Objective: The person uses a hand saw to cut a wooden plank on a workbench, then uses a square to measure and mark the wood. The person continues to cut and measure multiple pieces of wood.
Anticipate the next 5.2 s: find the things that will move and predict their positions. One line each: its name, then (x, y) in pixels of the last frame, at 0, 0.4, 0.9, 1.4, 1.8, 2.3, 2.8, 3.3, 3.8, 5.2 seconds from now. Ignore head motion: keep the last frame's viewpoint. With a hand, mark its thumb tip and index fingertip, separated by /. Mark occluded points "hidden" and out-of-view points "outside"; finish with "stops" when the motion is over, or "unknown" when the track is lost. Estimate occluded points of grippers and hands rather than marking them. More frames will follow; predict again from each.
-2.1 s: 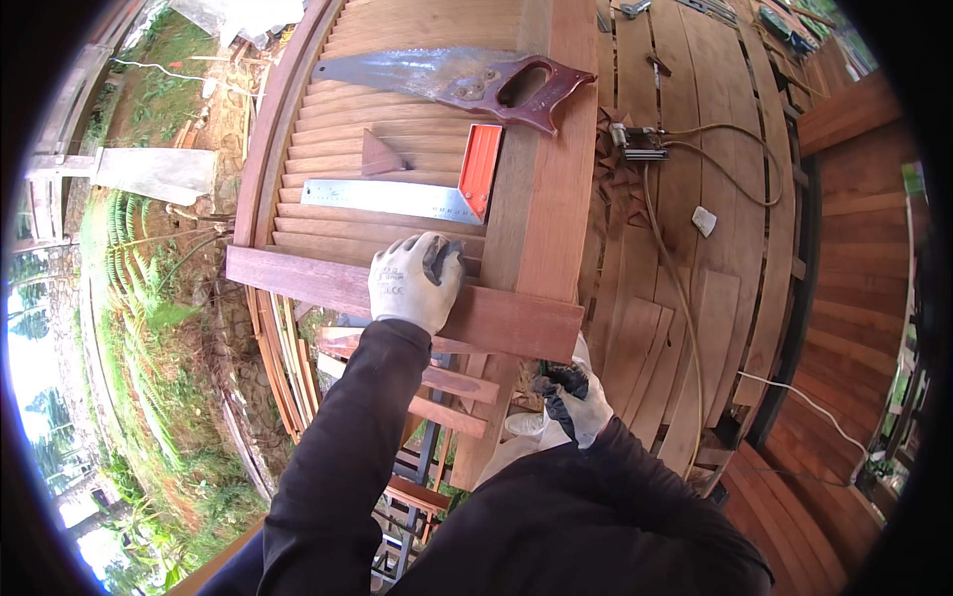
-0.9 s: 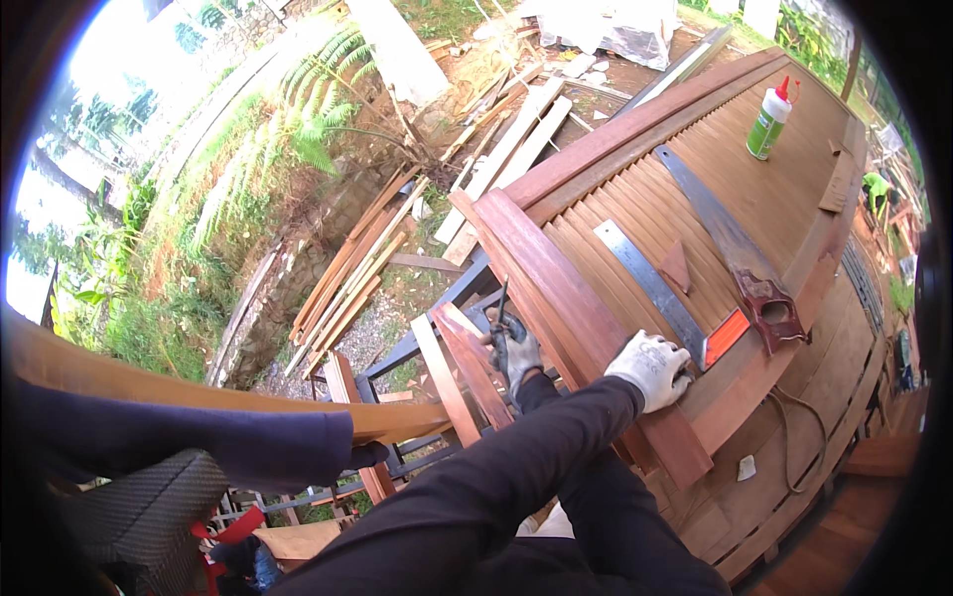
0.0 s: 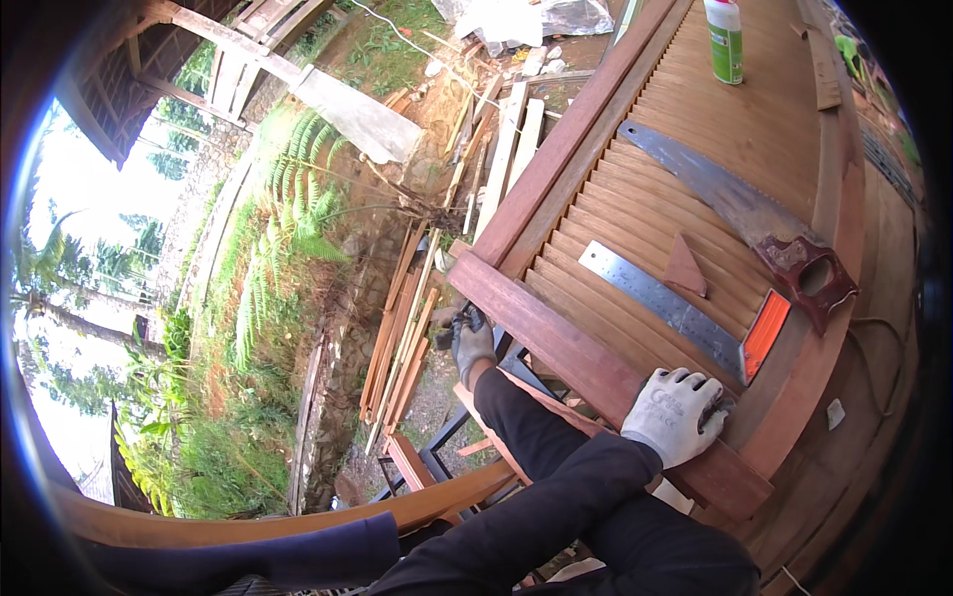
reddish-brown wooden plank: (599, 372) (595, 368) (600, 364) (600, 371) (597, 370) (599, 369) (596, 390) (627, 384) (607, 392) (618, 446)
pencil: (460, 313) (458, 314) (444, 313) (464, 319) (461, 312) (453, 310) (633, 463) (770, 568) (825, 389) (764, 279)
left hand: (715, 416)/(713, 393) (721, 412)/(714, 395) (725, 411)/(718, 393) (720, 410)/(713, 392) (718, 411)/(713, 393) (721, 414)/(714, 394) (711, 394)/(701, 376) (702, 361)/(692, 330) (626, 351)/(549, 349) (617, 463)/(603, 448)
right hand: (456, 313)/(456, 299) (458, 310)/(456, 301) (449, 335)/(444, 326) (459, 322)/(460, 312) (460, 310)/(459, 301) (444, 325)/(441, 322) (586, 475)/(590, 462) (742, 584)/(758, 569) (836, 411)/(836, 389) (803, 291)/(778, 290)

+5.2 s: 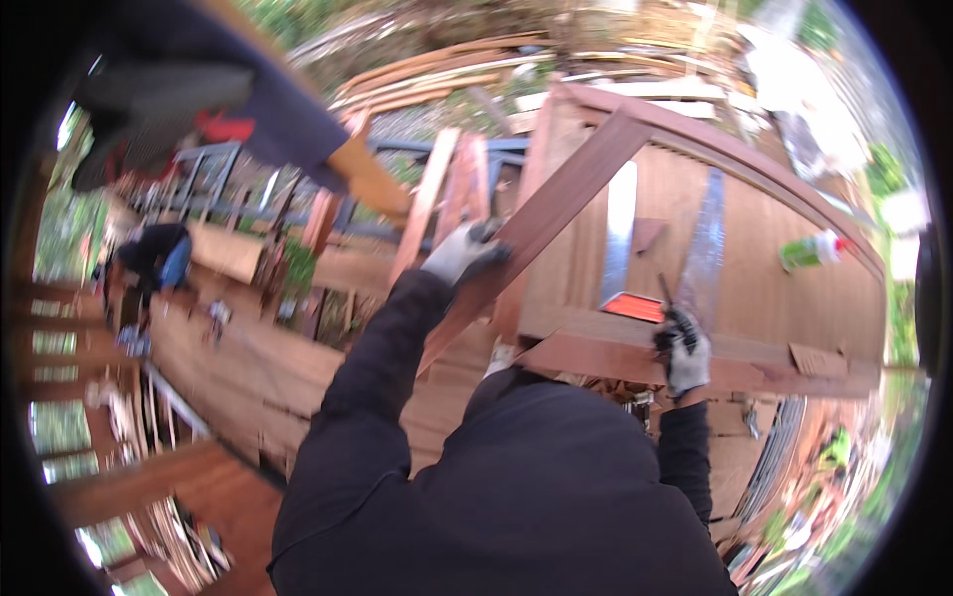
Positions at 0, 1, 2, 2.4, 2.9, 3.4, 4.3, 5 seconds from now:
reddish-brown wooden plank: (514, 246) (507, 243) (619, 302) (643, 340) (633, 351) (633, 356) (637, 360) (640, 362)
try square with orange handle: (616, 256) (613, 243) (765, 313) (731, 333) (734, 357) (739, 358) (746, 366) (748, 370)
pencil: (667, 297) (635, 249) (735, 323) (770, 356) (780, 343) (791, 328) (795, 348) (800, 351)
left hand: (505, 251)/(504, 239) (507, 252)/(497, 235) (597, 338)/(597, 326) (626, 365)/(626, 355) (609, 372)/(617, 355) (612, 381)/(617, 365) (613, 384)/(621, 365) (621, 388)/(626, 369)
right hand: (673, 333)/(666, 311) (640, 308)/(636, 274) (783, 378)/(777, 373) (743, 390)/(741, 374) (760, 379)/(755, 369) (773, 373)/(764, 367) (774, 385)/(767, 380) (782, 388)/(771, 388)

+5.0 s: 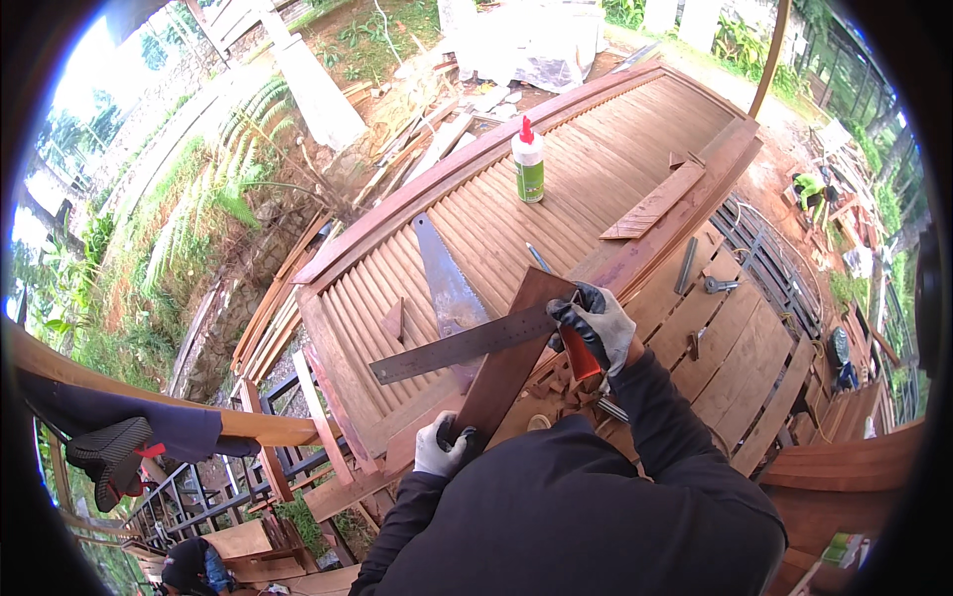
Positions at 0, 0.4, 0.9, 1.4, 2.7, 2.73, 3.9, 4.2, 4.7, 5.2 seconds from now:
reddish-brown wooden plank: (488, 396) (481, 401) (422, 400) (451, 368) (492, 331) (491, 329) (387, 377) (387, 377) (444, 334) (470, 352)
try square with orange handle: (488, 338) (485, 341) (515, 329) (514, 342) (510, 352) (512, 350) (486, 315) (519, 306) (523, 338) (521, 366)
hand saw: (454, 298) (454, 298) (454, 298) (454, 298) (454, 298) (454, 298) (449, 274) (465, 254) (452, 261) (452, 261)
pencil: (539, 259) (534, 266) (559, 303) (575, 330) hidden hidden hidden hidden hidden hidden
left hand: (468, 432)/(458, 418) (470, 420)/(465, 408) (462, 385)/(446, 375) (480, 384)/(461, 352) (514, 394)/(520, 358) (512, 391)/(513, 354) (441, 329)/(446, 326) (465, 289)/(468, 285) (489, 376)/(475, 348) (490, 414)/(474, 372)
right hand: (556, 302)/(560, 309) (547, 310)/(550, 315) (572, 342)/(574, 348) (563, 356)/(561, 358) (561, 386)/(556, 386) (561, 385)/(557, 385) (542, 332)/(537, 327) (563, 332)/(562, 329) (570, 361)/(567, 362) (559, 396)/(555, 393)

